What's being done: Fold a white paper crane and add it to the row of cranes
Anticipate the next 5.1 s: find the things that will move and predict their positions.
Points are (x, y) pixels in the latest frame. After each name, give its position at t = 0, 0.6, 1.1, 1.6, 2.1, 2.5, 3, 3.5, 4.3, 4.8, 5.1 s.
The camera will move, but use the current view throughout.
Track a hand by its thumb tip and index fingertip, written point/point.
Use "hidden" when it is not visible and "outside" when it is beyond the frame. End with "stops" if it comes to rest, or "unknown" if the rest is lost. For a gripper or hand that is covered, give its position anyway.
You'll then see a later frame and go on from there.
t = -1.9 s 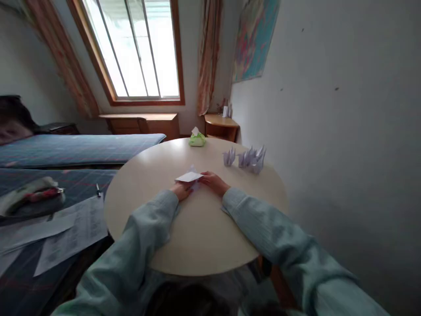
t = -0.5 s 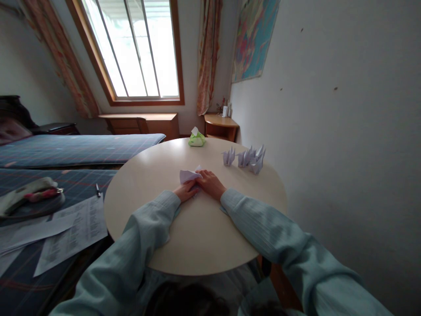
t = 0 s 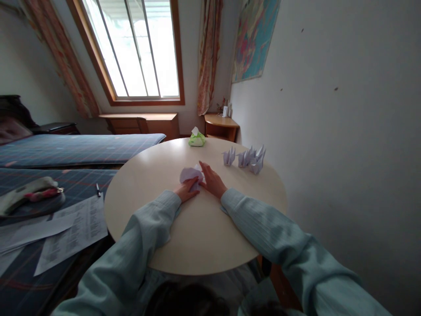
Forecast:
white folded origami paper: (191, 176) (190, 181) (189, 182) (190, 182) (190, 183) (189, 184) (188, 184) (188, 184) (189, 189) stops
left hand: (198, 192)/(198, 178) (198, 187)/(196, 187) (196, 187)/(196, 184) (196, 186)/(197, 184) (195, 181)/(197, 180) (193, 177)/(191, 176) (186, 173)/(187, 172) (185, 170)/(185, 169) (191, 177)/(192, 176) (194, 180)/(194, 183) (192, 179)/(191, 180)
right hand: (200, 181)/(200, 162) (195, 192)/(193, 176) (194, 193)/(193, 175) (194, 193)/(193, 177) (194, 193)/(193, 178) (194, 195)/(191, 179) (194, 195)/(192, 178) (194, 198)/(191, 180) (195, 198)/(191, 180) (196, 191)/(194, 182) (196, 191)/(194, 185)

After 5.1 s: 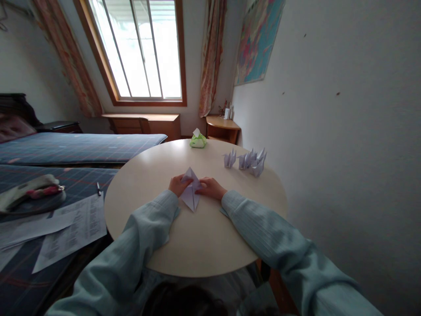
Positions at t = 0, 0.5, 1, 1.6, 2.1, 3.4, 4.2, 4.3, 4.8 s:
white folded origami paper: (191, 190) (195, 176) (195, 177) (200, 179) (201, 179) (198, 180) (202, 181) (203, 184) (208, 182)
left hand: (192, 180)/(191, 181) (201, 195)/(205, 191) (201, 194)/(205, 190) (203, 194)/(204, 195) (202, 193)/(203, 195) (187, 183)/(186, 181) (190, 184)/(192, 184) (192, 186)/(194, 186) (195, 188)/(194, 188)
right hand: (196, 193)/(195, 186) (201, 183)/(203, 180) (202, 178)/(204, 180) (204, 178)/(206, 178) (205, 176)/(207, 178) (209, 177)/(209, 177) (210, 175)/(215, 159) (210, 175)/(206, 160) (199, 184)/(199, 185)

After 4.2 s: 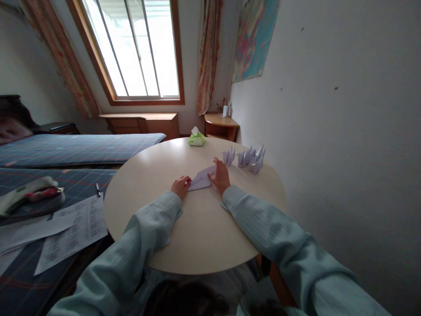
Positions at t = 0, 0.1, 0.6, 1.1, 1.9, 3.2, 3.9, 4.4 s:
left hand: (189, 183)/(191, 183) (192, 184)/(194, 184) (195, 186)/(194, 187) (192, 186)/(194, 187) (200, 192)/(204, 192) (194, 183)/(194, 182) (196, 186)/(194, 187) (196, 186)/(194, 186)
right hand: (210, 173)/(214, 157) (209, 173)/(205, 158) (198, 182)/(198, 183) (197, 185)/(196, 185) (200, 181)/(198, 181) (200, 179)/(201, 181) (201, 181)/(202, 182) (202, 181)/(202, 176)

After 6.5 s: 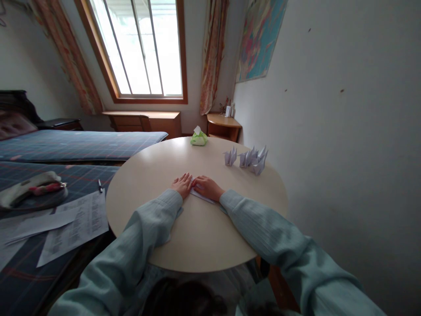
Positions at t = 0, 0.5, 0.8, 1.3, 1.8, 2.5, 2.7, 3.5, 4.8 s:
white folded origami paper: (197, 191) (197, 192) (197, 191) (199, 183) stops
left hand: (193, 183)/(193, 177) (193, 183)/(191, 176) (193, 183)/(191, 176) (197, 189)/(199, 181) (195, 183)/(197, 184) (196, 186)/(201, 187) (191, 183)/(198, 185) stops
right hand: (194, 189)/(193, 187) (195, 189)/(193, 187) (194, 189)/(193, 187) (202, 182)/(201, 182) (199, 183)/(203, 187) (202, 185)/(200, 179) (200, 183)/(199, 180) (198, 195)/(197, 187) (201, 184)/(198, 183)

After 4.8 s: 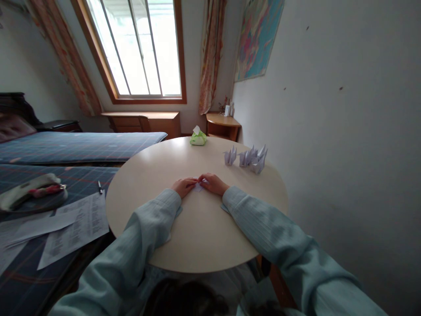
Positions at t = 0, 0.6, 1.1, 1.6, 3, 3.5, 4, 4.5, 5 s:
white folded origami paper: (199, 186) (199, 186) (199, 185) (198, 185) (198, 191) (199, 191) (186, 167) (196, 178) (197, 181)
left hand: (195, 186)/(199, 183) (195, 186)/(199, 183) (195, 186)/(198, 183) (196, 184)/(198, 184) (197, 187)/(198, 185) (197, 187)/(198, 188) (183, 168)/(183, 169) (197, 183)/(197, 180) (198, 182)/(198, 180)
right hand: (201, 184)/(198, 183) (200, 184)/(198, 186) (200, 187)/(198, 186) (199, 183)/(197, 184) (199, 188)/(198, 184) (198, 187)/(199, 185) (211, 165)/(213, 161) (201, 177)/(203, 178) (200, 181)/(203, 179)

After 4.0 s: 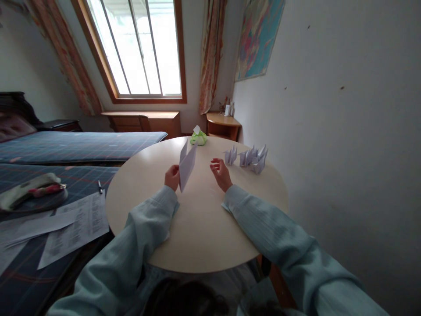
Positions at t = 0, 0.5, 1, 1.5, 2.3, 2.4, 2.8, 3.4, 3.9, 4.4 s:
white folded origami paper: (186, 167) (195, 178) (197, 181) (196, 182) (195, 185) stops
left hand: (183, 167)/(183, 168) (197, 183)/(196, 179) (197, 182)/(198, 179) unknown
right hand: (211, 164)/(213, 160) (201, 177)/(203, 178) (200, 181)/(203, 178) (203, 172)/(204, 175) (200, 182)/(206, 178) (200, 182)/(206, 178) (199, 182)/(202, 180) (199, 183)/(197, 182) (198, 179)/(198, 185) (198, 179)/(197, 181)

